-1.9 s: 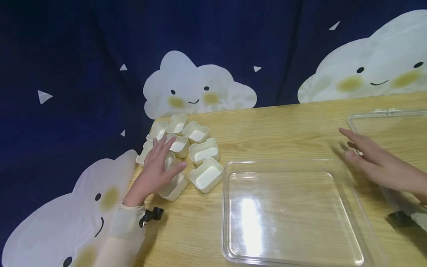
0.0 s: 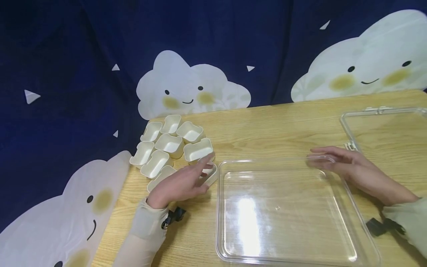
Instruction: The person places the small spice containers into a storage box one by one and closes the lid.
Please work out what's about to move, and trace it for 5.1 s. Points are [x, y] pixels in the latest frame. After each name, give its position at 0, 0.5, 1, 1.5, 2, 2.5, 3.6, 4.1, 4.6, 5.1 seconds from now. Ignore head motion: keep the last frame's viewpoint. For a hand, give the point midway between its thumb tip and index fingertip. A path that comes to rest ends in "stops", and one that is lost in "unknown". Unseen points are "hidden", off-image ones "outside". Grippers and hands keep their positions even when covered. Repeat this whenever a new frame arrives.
small white spice container: [207, 176] [206, 173] [205, 171] [204, 168] [202, 163] [199, 158] [240, 157] [261, 165] [285, 175] [308, 187]
left hand: [213, 171] [213, 184] [212, 181] [208, 176] [206, 172] [204, 169] [239, 169] [258, 178] [279, 189] [303, 202]

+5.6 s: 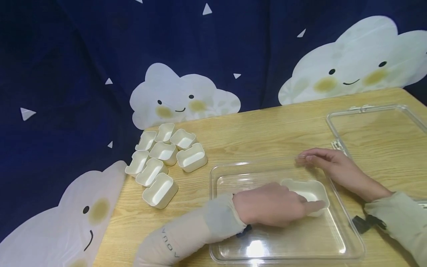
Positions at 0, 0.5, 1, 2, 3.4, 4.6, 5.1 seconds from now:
small white spice container: [306, 194] [321, 202] [327, 209] [335, 223] [339, 232] [330, 234] [330, 234]
left hand: [312, 211] [328, 218] [336, 231] [345, 249] [348, 264] [345, 245] [312, 210]

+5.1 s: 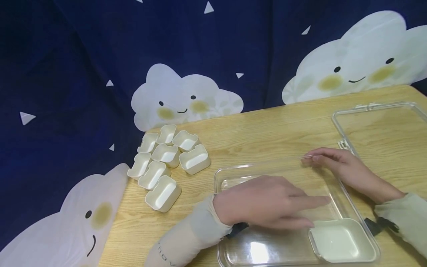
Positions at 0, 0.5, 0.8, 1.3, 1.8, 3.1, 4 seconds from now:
small white spice container: [195, 159] [195, 159] [195, 159] [195, 159] [195, 159] [195, 159] [207, 157]
left hand: [321, 214] [292, 193] [279, 179] [254, 159] [236, 152] [215, 153] [205, 162]

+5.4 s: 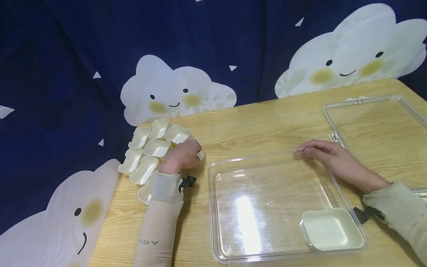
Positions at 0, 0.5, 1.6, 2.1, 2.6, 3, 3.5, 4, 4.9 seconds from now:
small white spice container: [199, 152] [200, 152] [204, 145] [208, 141] [211, 142] [216, 142] [222, 144] [228, 146] [247, 160]
left hand: [195, 158] [197, 159] [203, 158] [208, 156] [215, 158] [220, 158] [224, 159] [231, 161] [246, 175]

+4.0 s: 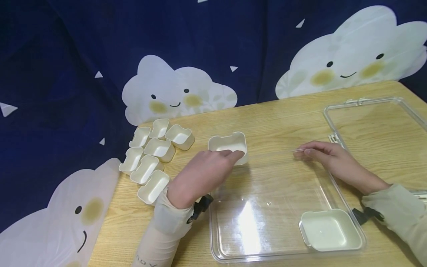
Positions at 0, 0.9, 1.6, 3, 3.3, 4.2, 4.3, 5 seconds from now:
small white spice container: [228, 146] [246, 160] [257, 176] [268, 194] [271, 196] [275, 202] [276, 204] [284, 212]
left hand: [231, 161] [246, 175] [257, 193] [267, 213] [270, 216] [272, 222] [273, 224] [280, 234]

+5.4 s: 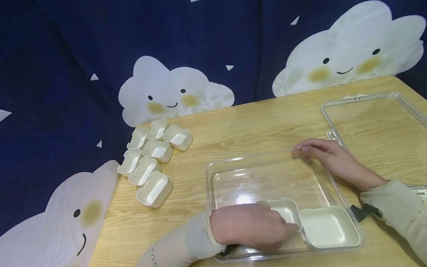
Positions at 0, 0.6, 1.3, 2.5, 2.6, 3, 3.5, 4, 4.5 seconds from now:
small white spice container: [284, 213] [285, 218] [288, 223] [289, 228] stops
left hand: [280, 237] [279, 243] [276, 246] [278, 249] [280, 250] [287, 256] stops

